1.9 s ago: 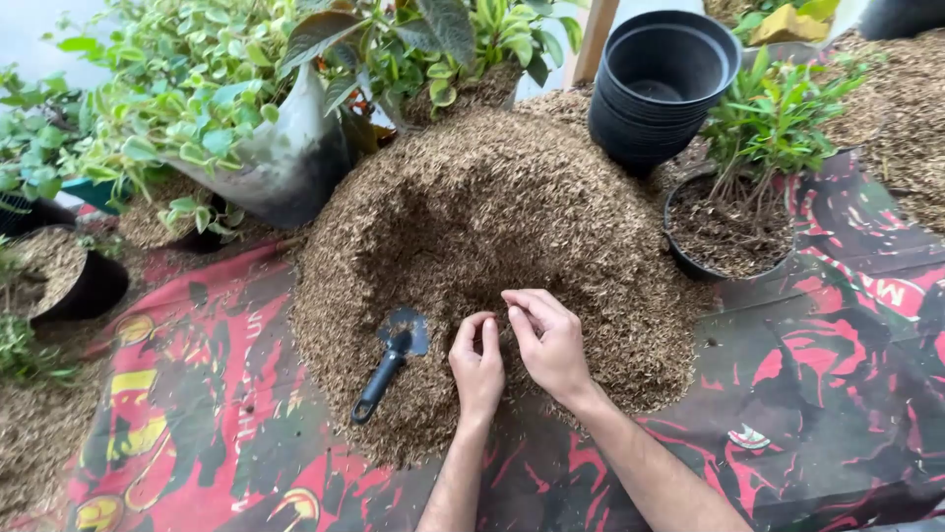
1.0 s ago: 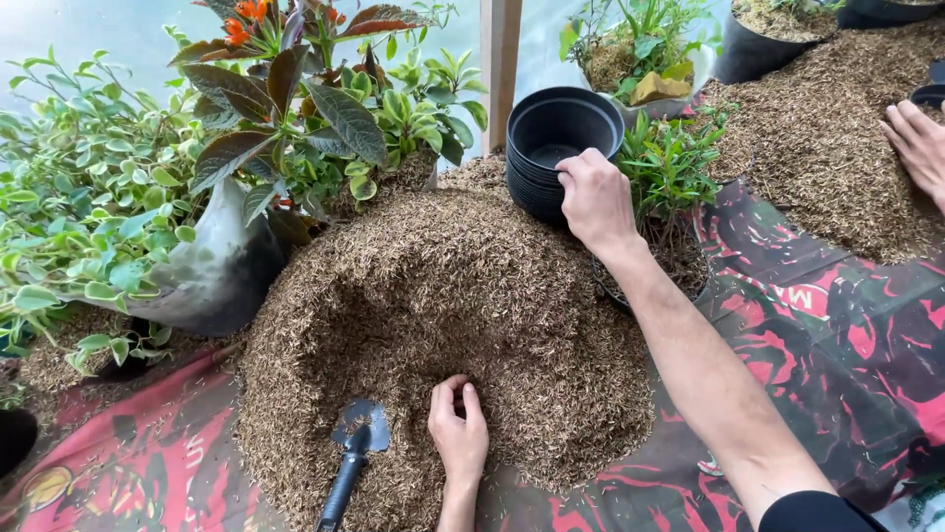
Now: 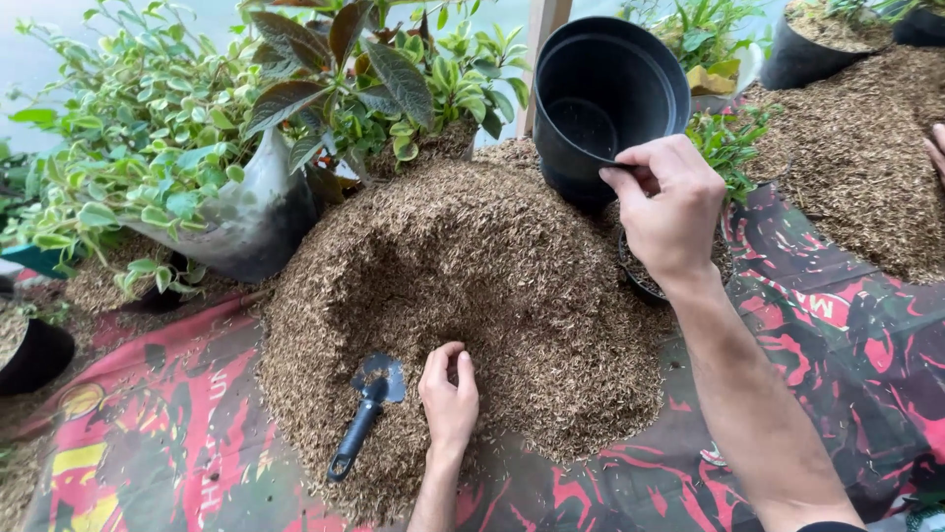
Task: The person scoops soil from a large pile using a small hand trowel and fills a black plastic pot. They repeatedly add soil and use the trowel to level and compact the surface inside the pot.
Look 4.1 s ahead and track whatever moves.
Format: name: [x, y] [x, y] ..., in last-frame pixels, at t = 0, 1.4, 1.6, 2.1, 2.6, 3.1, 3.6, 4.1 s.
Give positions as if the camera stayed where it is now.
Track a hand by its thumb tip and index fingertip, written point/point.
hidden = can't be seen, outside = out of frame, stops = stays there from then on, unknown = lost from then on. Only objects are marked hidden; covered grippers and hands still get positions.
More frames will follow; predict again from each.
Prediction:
black plastic pot: [608, 98] [459, 375] stops
small black hand trowel: [369, 405] [369, 405] [369, 405] [369, 405] [369, 405] [370, 394] [366, 401] [339, 437]
left hand: [461, 357]/[463, 347] [411, 403]/[400, 387] [419, 405]/[404, 374] [415, 410]/[412, 376] [381, 409]/[373, 392] [370, 413]/[362, 411] [362, 432]/[355, 417] [335, 460]/[328, 464]
right hand: [606, 165]/[619, 164] [507, 392]/[514, 359] [514, 368]/[508, 328] [522, 374]/[502, 332] [511, 362]/[495, 323] [502, 370]/[485, 325] [504, 370]/[487, 324] [507, 365]/[493, 321]

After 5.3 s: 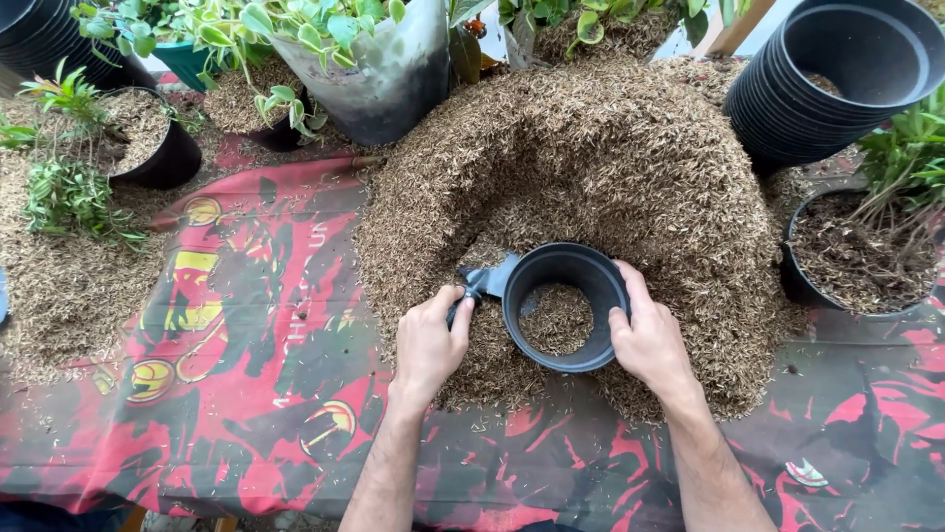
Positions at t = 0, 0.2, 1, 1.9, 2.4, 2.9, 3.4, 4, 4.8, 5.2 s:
small black hand trowel: [472, 288] [478, 279] [443, 315] [468, 292] [464, 278] [447, 312] [470, 290] [471, 289] [479, 300] [432, 334]
left hand: [469, 302]/[467, 294] [472, 292]/[470, 285] [426, 334]/[419, 332] [458, 303]/[456, 300] [448, 296]/[446, 285] [427, 333]/[417, 327] [459, 305]/[454, 305] [457, 306]/[457, 303] [454, 329]/[453, 311] [410, 353]/[397, 359]

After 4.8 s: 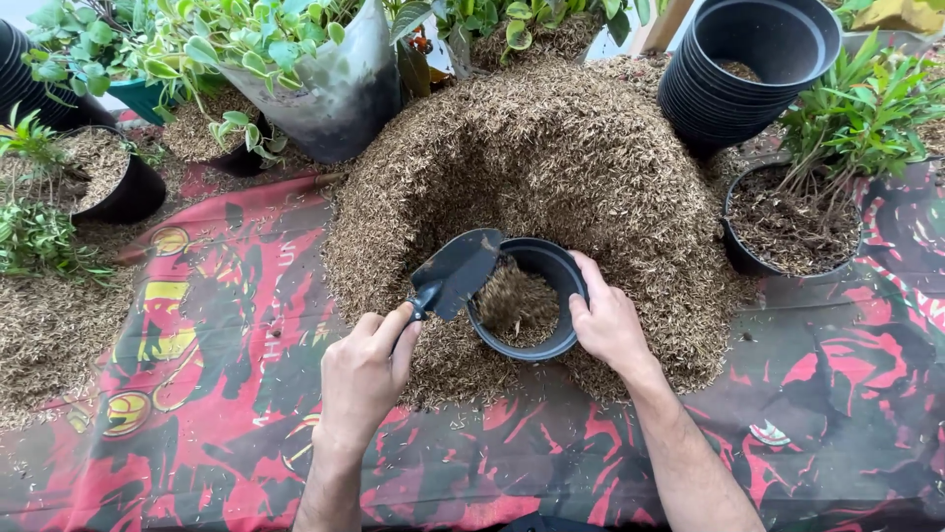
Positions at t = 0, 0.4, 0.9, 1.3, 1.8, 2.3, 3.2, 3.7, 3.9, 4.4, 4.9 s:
small black hand trowel: [430, 294] [393, 333] [437, 284] [435, 287] [426, 283] [419, 297] [441, 284] [441, 280] [435, 277] [423, 295] [417, 304]
left hand: [415, 327]/[413, 311] [377, 356]/[365, 364] [433, 302]/[430, 305] [430, 305]/[429, 305] [416, 306]/[413, 299] [406, 330]/[399, 314] [433, 298]/[433, 301] [430, 300]/[433, 296] [423, 298]/[425, 293] [408, 327]/[403, 311] [407, 321]/[404, 326]

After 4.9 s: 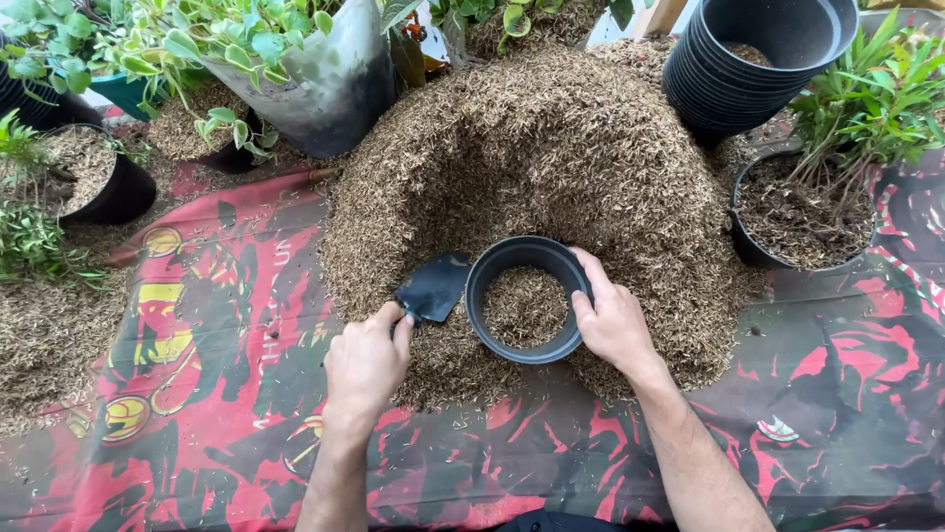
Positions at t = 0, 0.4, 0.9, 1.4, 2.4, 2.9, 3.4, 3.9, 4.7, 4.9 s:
small black hand trowel: [416, 303] [442, 277] [440, 281] [430, 283] [436, 284] [442, 277] [434, 283] [412, 307] [442, 277] [442, 276]
left hand: [407, 321]/[403, 326] [436, 289]/[435, 290] [431, 299]/[433, 297] [419, 311]/[417, 299] [427, 299]/[425, 299] [434, 294]/[436, 293] [417, 314]/[416, 304] [396, 334]/[388, 335] [435, 287]/[434, 288] [433, 292]/[434, 290]

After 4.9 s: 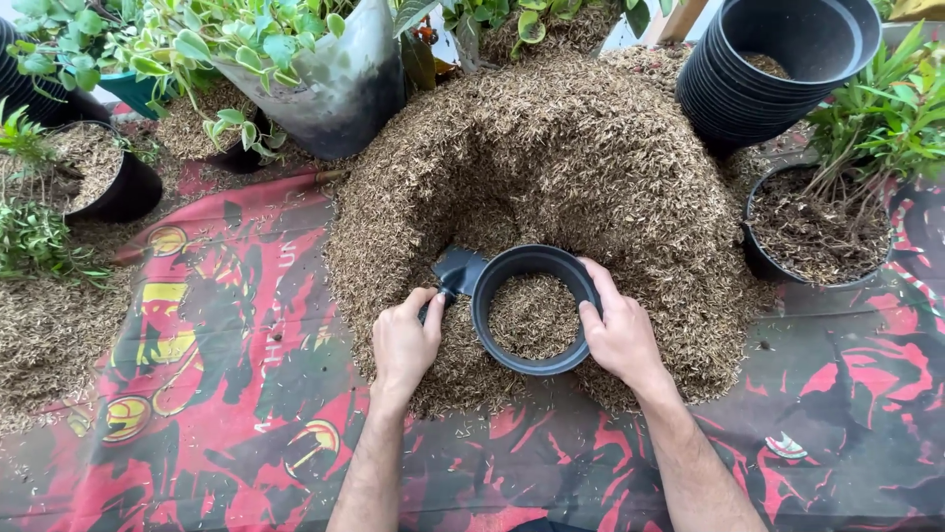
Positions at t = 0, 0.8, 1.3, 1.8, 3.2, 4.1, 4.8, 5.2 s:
small black hand trowel: [449, 282] [435, 286] [431, 302] [451, 280] [412, 319] [454, 281] [450, 299] [397, 329]
left hand: [439, 299]/[440, 296] [418, 323]/[408, 307] [422, 319]/[417, 322] [445, 292]/[443, 294] [395, 339]/[386, 344] [443, 292]/[444, 294] [430, 324]/[428, 314] [379, 352]/[368, 360]

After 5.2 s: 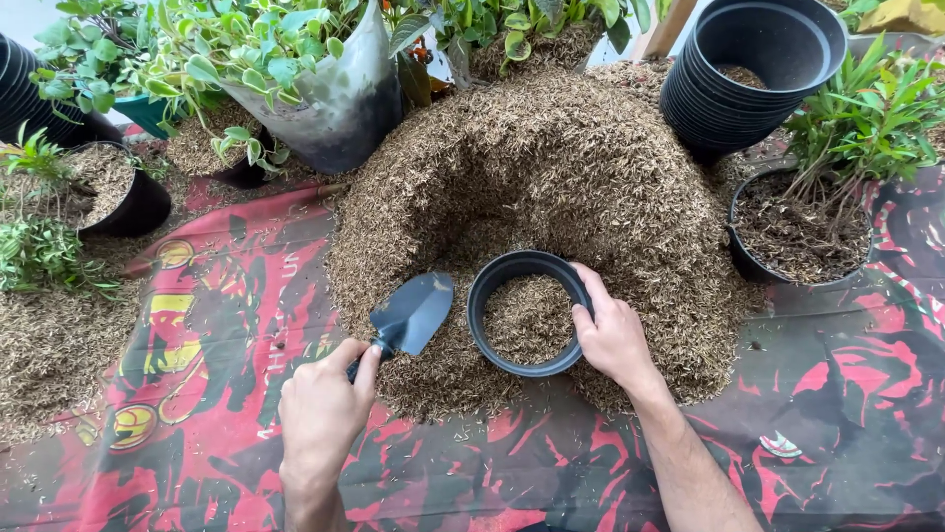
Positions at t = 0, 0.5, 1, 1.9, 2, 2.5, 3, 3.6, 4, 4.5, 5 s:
small black hand trowel: [394, 331] [416, 322] [448, 291] [442, 298] [448, 306] [406, 343] [441, 305] [449, 288] [436, 293] [421, 312] [418, 349]
left hand: [376, 353]/[366, 362] [402, 332]/[397, 345] [443, 297]/[443, 303] [421, 326]/[421, 316] [426, 336]/[420, 317] [387, 356]/[376, 376] [435, 317]/[429, 329] [437, 301]/[440, 306] [422, 314]/[422, 308] [405, 345]/[397, 333] [406, 376]/[403, 360]

